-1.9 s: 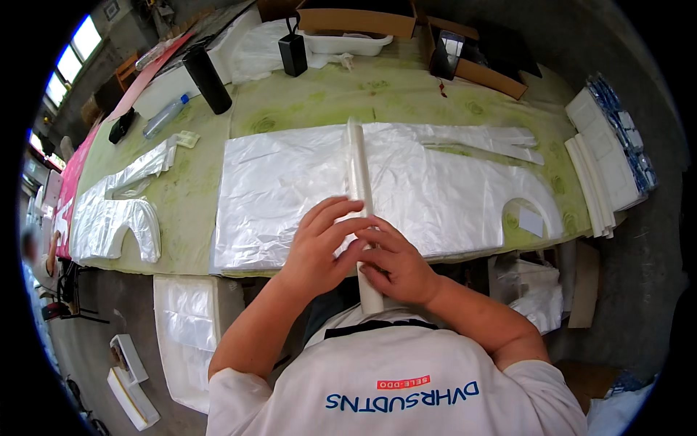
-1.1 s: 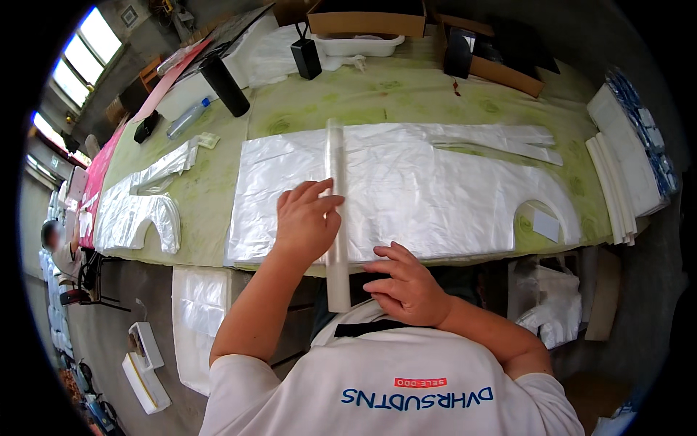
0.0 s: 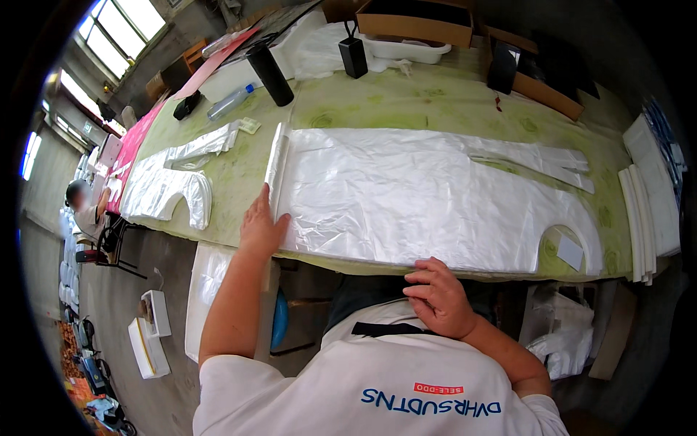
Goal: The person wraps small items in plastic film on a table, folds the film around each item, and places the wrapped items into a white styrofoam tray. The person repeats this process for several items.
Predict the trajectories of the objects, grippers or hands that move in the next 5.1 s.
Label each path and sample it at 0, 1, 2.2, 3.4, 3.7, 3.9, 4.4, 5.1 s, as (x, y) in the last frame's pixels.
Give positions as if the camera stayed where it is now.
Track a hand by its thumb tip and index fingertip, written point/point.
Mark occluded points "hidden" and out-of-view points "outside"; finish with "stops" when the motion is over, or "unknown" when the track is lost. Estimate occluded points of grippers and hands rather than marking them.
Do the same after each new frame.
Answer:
long flat cream folding stick: (272, 202) (372, 255) (447, 241) (448, 241) (458, 268) (475, 309) (507, 293) (484, 169)
thin white plastic apron: (274, 185) (373, 230) (438, 215) (432, 221) (420, 215) (421, 208) (429, 205) (422, 237)
left hand: (286, 218)/(262, 186) (389, 303)/(364, 247) (435, 248)/(440, 216) (402, 152)/(402, 155) (392, 151)/(390, 150) (391, 145)/(384, 144) (426, 272)/(446, 216) (406, 281)/(440, 274)
right hand: (414, 299)/(410, 293) (406, 271)/(395, 276) (459, 278)/(447, 269) (457, 302)/(465, 274) (474, 348)/(480, 320) (494, 395)/(498, 373) (524, 373)/(527, 342) (505, 207)/(514, 181)

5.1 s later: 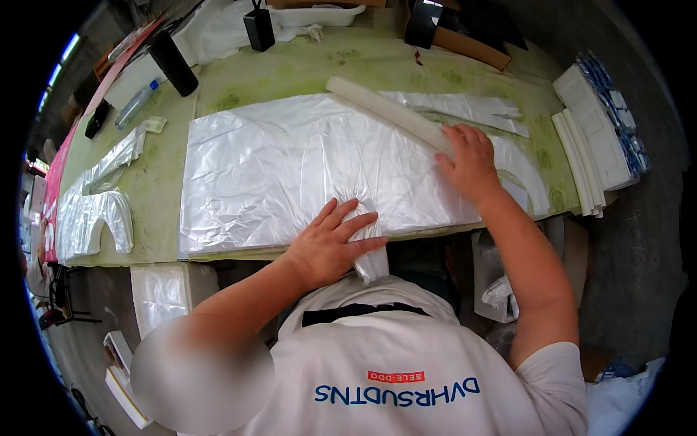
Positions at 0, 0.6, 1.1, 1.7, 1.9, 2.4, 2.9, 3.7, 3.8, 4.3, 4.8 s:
thin white plastic apron: (355, 205) (360, 229) (363, 231) (348, 187) (347, 187) (356, 223) (354, 214) (344, 192) (346, 198) (352, 223) (350, 207)
left hand: (348, 254)/(383, 240) (338, 245)/(339, 191) (345, 238)/(347, 193) (349, 217)/(336, 173) (367, 224)/(349, 169) (339, 247)/(350, 206) (335, 226)/(345, 206) (349, 208)/(326, 160) (341, 218)/(328, 174) (326, 224)/(338, 217) (331, 217)/(330, 191)
right hand: (439, 159)/(446, 131) (377, 231)/(362, 216) (370, 229)/(359, 220) (355, 200)/(360, 197) (354, 200)/(357, 194) (376, 244)/(374, 223) (379, 215)/(367, 202) (366, 198)/(371, 195) (370, 207)/(370, 200) (376, 219)/(368, 210) (372, 212)/(376, 209)

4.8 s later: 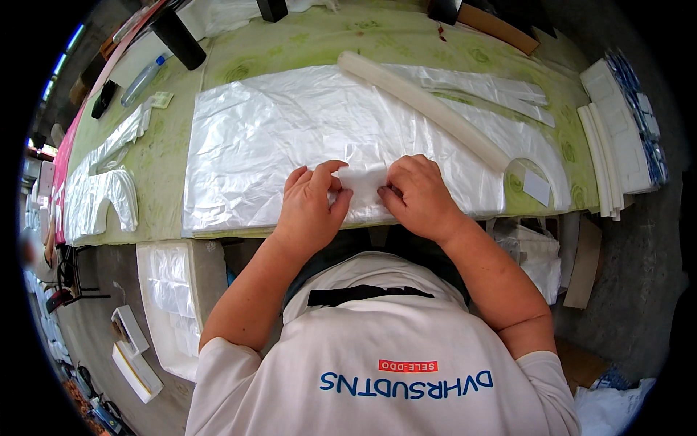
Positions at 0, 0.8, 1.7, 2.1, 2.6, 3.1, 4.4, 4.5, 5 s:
thin white plastic apron: (364, 185) (371, 181) (366, 248) (331, 250) (198, 335) (198, 335) (210, 334) (212, 334) (219, 339)
left hand: (343, 195)/(342, 168) (366, 208)/(371, 172) (335, 245)/(338, 236) (301, 273)/(304, 264) (187, 341)/(188, 337) (181, 344)/(182, 338) (216, 345)/(195, 329) (216, 347)/(197, 331) (222, 349)/(212, 339)
right hand: (387, 193)/(391, 189) (386, 187)/(379, 155) (378, 241)/(380, 225) (376, 243)/(370, 229) (363, 250)/(356, 244) (364, 248)/(357, 242) (352, 251)/(347, 245) stops

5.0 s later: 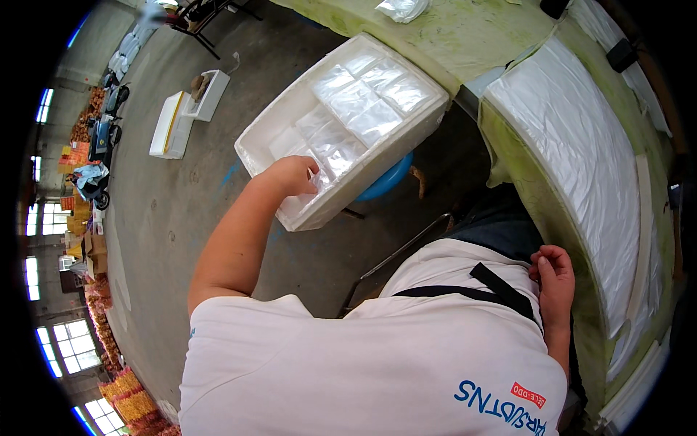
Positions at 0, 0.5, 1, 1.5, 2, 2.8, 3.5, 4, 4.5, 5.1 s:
white styrofoam tray: (339, 128) (339, 128) (336, 126) (343, 138) (348, 146) (357, 144) (360, 149) (359, 152) (357, 152) (359, 147)
left hand: (313, 192)/(311, 174) (319, 184)/(306, 164) (260, 156)/(248, 154) (268, 186)/(264, 170) (277, 188)/(269, 172) (263, 162)/(286, 152) (281, 169)/(299, 153) (279, 164)/(296, 153) (299, 152)/(309, 151) (316, 137)/(315, 128)
right hand: (541, 258)/(541, 249) (542, 259)/(542, 250) (539, 259)/(539, 249) (540, 258)/(539, 248) (540, 259)/(539, 250) (518, 244)/(523, 223) (432, 201)/(429, 158) (429, 202)/(424, 168) (418, 202)/(419, 174) (413, 201)/(415, 176)

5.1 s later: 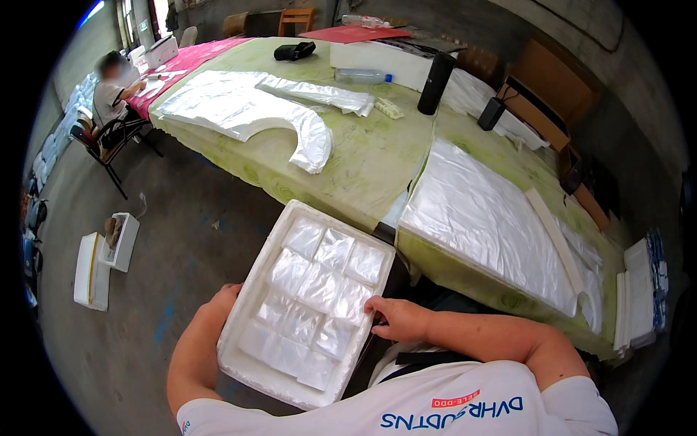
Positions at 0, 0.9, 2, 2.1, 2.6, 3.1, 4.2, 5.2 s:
brown cardboard piece: (235, 286) (228, 274) (179, 291) (184, 281) (211, 276) (226, 286) (254, 281) (252, 270)
left hand: (256, 296)/(249, 286) (222, 292)/(215, 284) (171, 305)/(162, 293) (168, 304)/(160, 295) (195, 293)/(188, 281) (217, 301)/(210, 290) (241, 292)/(238, 283) (244, 289)/(245, 283)

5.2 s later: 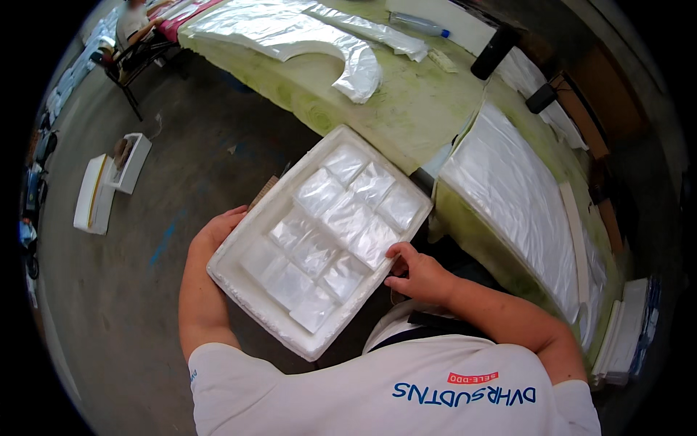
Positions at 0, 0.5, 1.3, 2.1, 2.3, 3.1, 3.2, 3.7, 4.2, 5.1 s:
left hand: (250, 214)/(251, 208) (232, 219)/(237, 213) (182, 184)/(190, 151) (427, 309)/(432, 300) (318, 284)/(327, 274) (335, 284)/(352, 271) (338, 284)/(353, 269) (321, 281)/(335, 272) (291, 288)/(297, 278) (256, 259)/(269, 252)
right hand: (388, 283)/(390, 256) (386, 284)/(383, 257) (471, 274)/(468, 255) (487, 287)/(483, 276) (487, 284)/(483, 275) (479, 288)/(476, 279) (480, 287)/(477, 278) stops

